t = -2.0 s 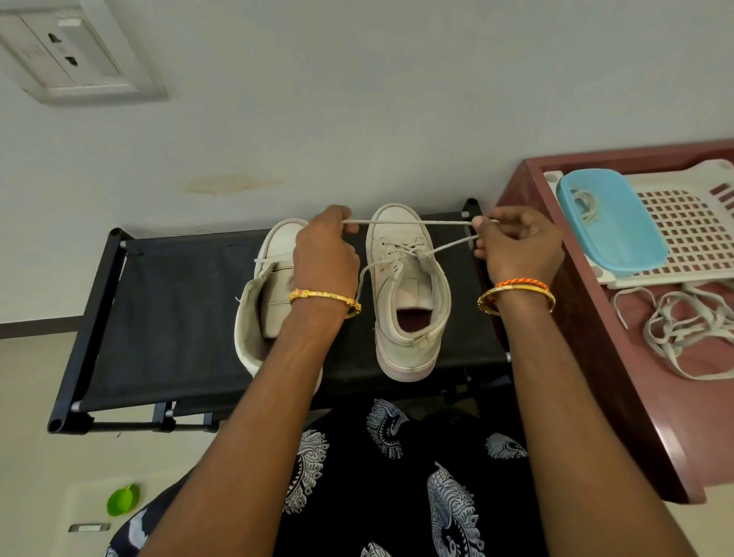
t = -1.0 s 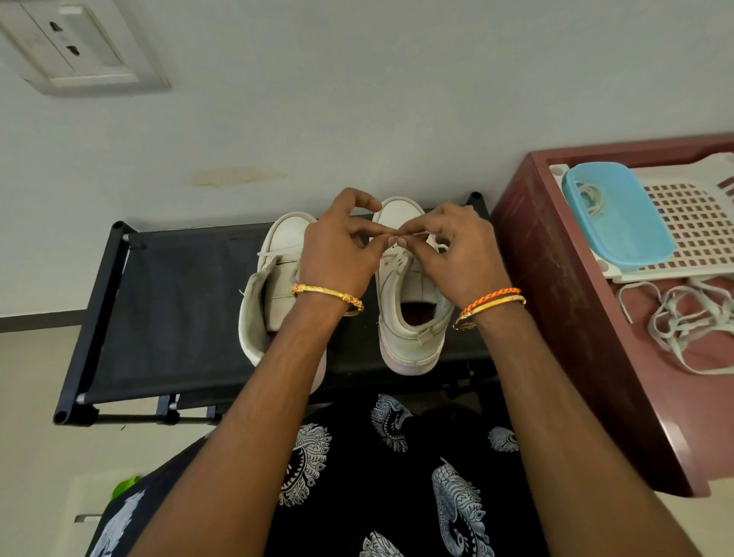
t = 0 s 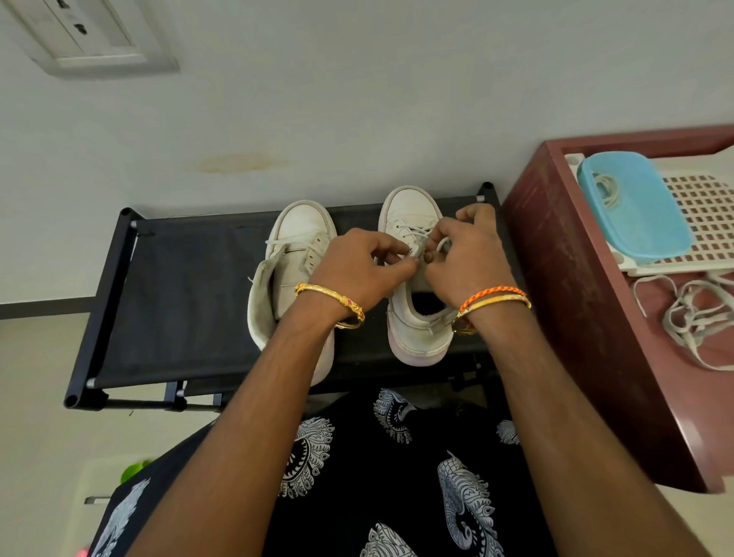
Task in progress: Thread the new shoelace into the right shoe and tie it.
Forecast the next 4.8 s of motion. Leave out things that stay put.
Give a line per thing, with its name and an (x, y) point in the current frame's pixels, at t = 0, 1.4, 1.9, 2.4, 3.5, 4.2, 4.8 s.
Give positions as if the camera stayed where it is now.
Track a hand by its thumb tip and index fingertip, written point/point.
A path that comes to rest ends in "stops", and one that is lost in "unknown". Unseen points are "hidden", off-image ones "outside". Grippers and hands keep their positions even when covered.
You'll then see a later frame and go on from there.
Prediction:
left hand: (417, 256)/(409, 244) (382, 233)/(384, 235) (243, 232)/(248, 238) (398, 241)/(407, 240) (397, 247)/(407, 230) (395, 250)/(389, 254) (408, 236)/(408, 255)
right hand: (428, 256)/(431, 246) (423, 259)/(433, 226) (443, 260)/(469, 238) (448, 261)/(457, 254) (434, 246)/(449, 245) (446, 256)/(454, 248) (439, 246)/(446, 241)

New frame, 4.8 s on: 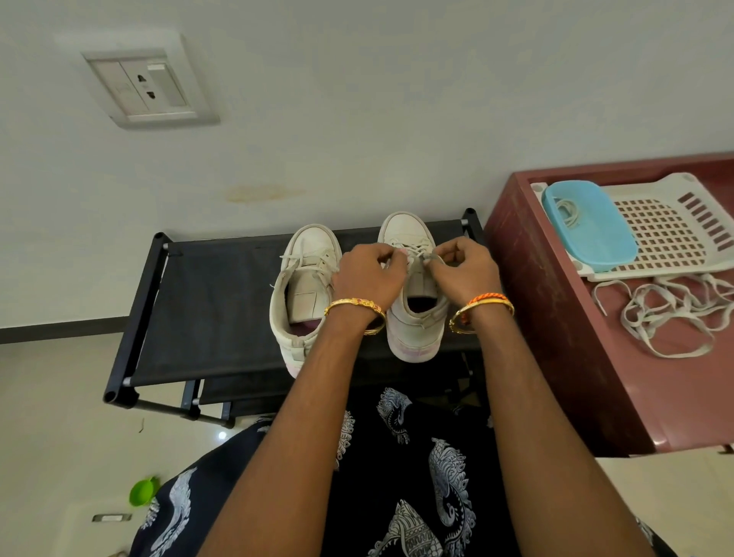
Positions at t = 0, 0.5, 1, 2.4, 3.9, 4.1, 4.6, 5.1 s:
white shoelace: (413, 250) (400, 222) (402, 238) (436, 252) (428, 252) (430, 253) (416, 252) (434, 255)
left hand: (401, 248)/(402, 264) (382, 210)/(407, 175) (354, 231)/(353, 221) (429, 249)/(424, 246) (433, 259)/(410, 242) (422, 273)/(389, 267) (426, 275)/(395, 293) (424, 273)/(400, 288)
right hand: (427, 257)/(433, 253) (395, 237)/(386, 212) (458, 232)/(446, 225) (452, 260)/(438, 257) (494, 237)/(484, 234) (518, 242)/(520, 232) (437, 253)/(434, 257) (508, 230)/(511, 227)

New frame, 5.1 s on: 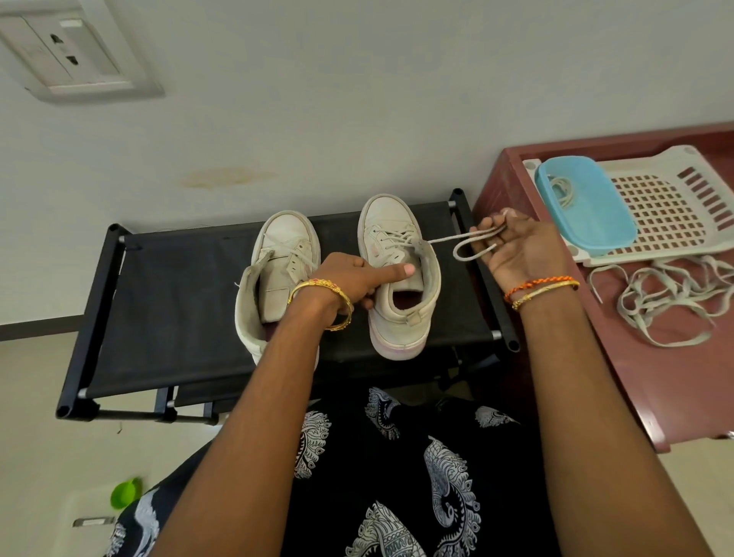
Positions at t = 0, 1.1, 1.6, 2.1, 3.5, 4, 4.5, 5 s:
white shoelace: (419, 242) (396, 239) (435, 207) (400, 232) (394, 244) (389, 240) (391, 242) (384, 246)
left hand: (408, 264)/(382, 282) (367, 233)/(365, 255) (419, 181)/(429, 196) (372, 221)/(374, 230) (389, 259)/(384, 252) (384, 259)/(384, 253) (380, 247)/(382, 247) (285, 234)/(283, 235)
right hand: (500, 213)/(502, 210) (439, 240)/(442, 246) (439, 169)/(431, 153) (451, 197)/(467, 189) (405, 259)/(404, 258) (396, 254)/(396, 255) (395, 260)/(391, 255) (414, 260)/(427, 241)

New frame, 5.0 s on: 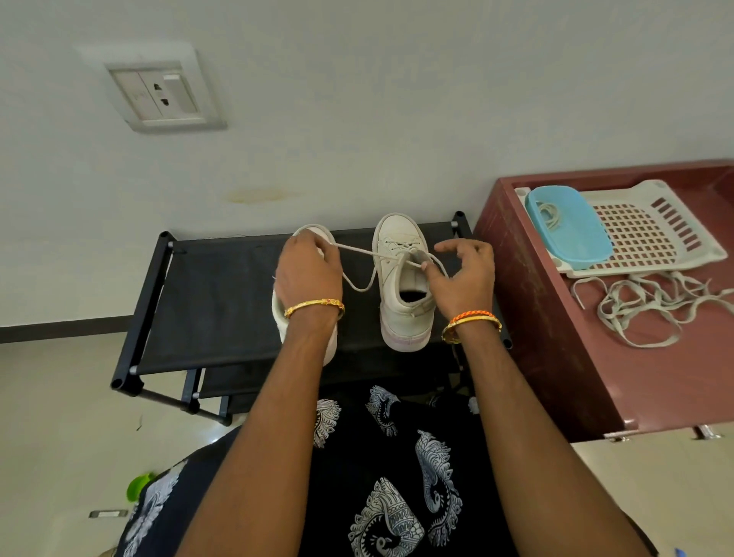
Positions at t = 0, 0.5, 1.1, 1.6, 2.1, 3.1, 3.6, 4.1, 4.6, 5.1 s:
white shoelace: (396, 251) (402, 256) (392, 254) (405, 246) (404, 249) (378, 235) (393, 244) (419, 245) (424, 253) (426, 251)
left hand: (316, 238)/(314, 240) (352, 248)/(349, 220) (348, 248)/(346, 248) (394, 254)/(391, 260) (381, 260)/(381, 272) (360, 235)/(365, 202) (350, 240)/(349, 228) (412, 237)/(416, 237) (414, 248)/(417, 245) (417, 254)/(418, 255)
right hand: (420, 264)/(431, 249) (426, 270)/(432, 263) (423, 267)/(428, 262) (420, 259)/(423, 254) (426, 262)/(427, 257) (398, 240)/(391, 238) (436, 247)/(427, 240) (427, 241)/(422, 240) (430, 256)/(427, 253) (437, 252)/(430, 249)

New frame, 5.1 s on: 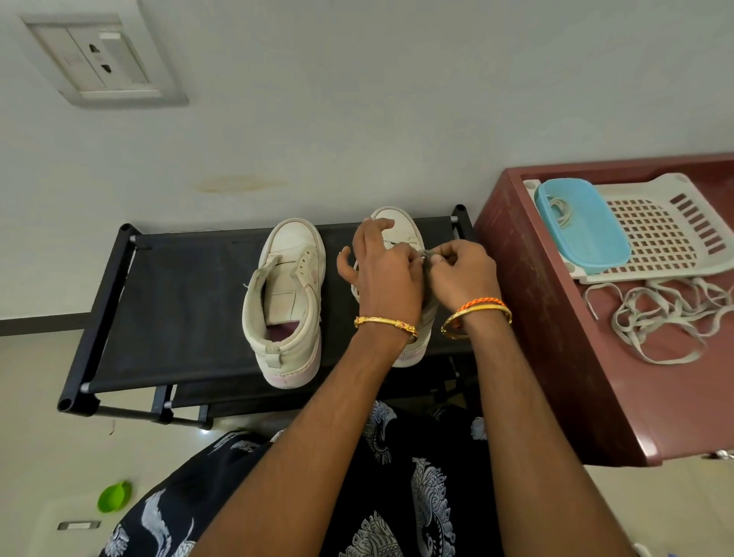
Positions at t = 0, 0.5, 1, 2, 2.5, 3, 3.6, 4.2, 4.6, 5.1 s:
white shoelace: (424, 254) (415, 248) (407, 254) (404, 256) (410, 254) (399, 253) (397, 254) (413, 230) (442, 173) (446, 172)
white sneaker: (413, 287) (409, 286) (404, 286) (400, 286) stops
left hand: (415, 258)/(415, 257) (416, 256)/(415, 254) (423, 252)/(413, 251) (414, 283)/(374, 266) (414, 274)/(384, 290) (376, 251)/(374, 271) (362, 245)/(361, 270) (380, 136)/(404, 156) (447, 37)/(467, 68) (473, 35)/(486, 91)
right hand: (437, 255)/(429, 250) (428, 245)/(420, 253) (424, 243)/(418, 252) (428, 240)/(430, 259) (470, 222)/(479, 230) (430, 243)/(442, 261) (437, 243)/(444, 257) (458, 145)/(462, 146) (488, 46)/(496, 27) (474, 44)/(494, 4)

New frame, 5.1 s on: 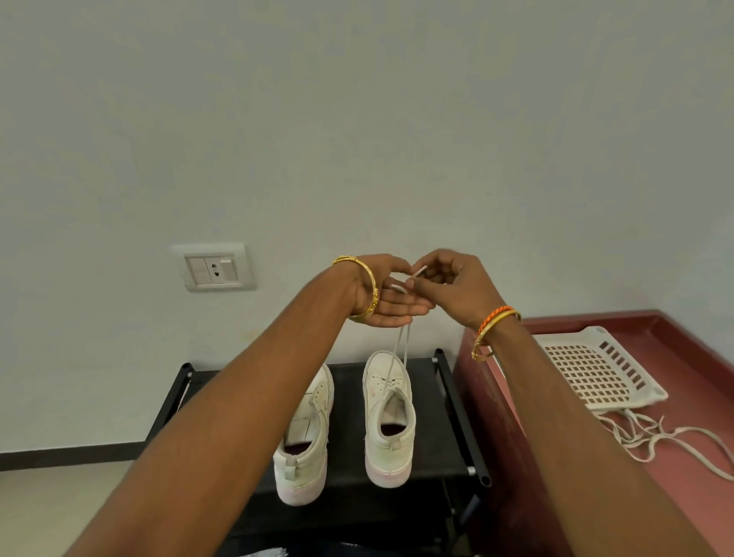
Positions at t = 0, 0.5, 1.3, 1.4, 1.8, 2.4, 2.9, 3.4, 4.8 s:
white shoelace: (401, 339) (396, 343) (392, 348) (391, 348) (394, 349) (385, 350) (387, 380) (388, 391) (387, 387)
left hand: (410, 275)/(418, 300) (399, 285)/(409, 297) (398, 301)/(394, 315) (398, 302)/(390, 311) (387, 313)/(384, 310) (374, 303)/(374, 315) (278, 368)/(272, 389) (257, 391)/(245, 397) (368, 391)/(371, 397)
right hand: (408, 282)/(413, 271) (392, 290)/(399, 284) (399, 287)/(394, 287) (398, 290)/(394, 290) (399, 302)/(393, 309) (393, 303)/(394, 305) (514, 370)/(508, 372) (528, 398)/(527, 395) (414, 397)/(413, 398)

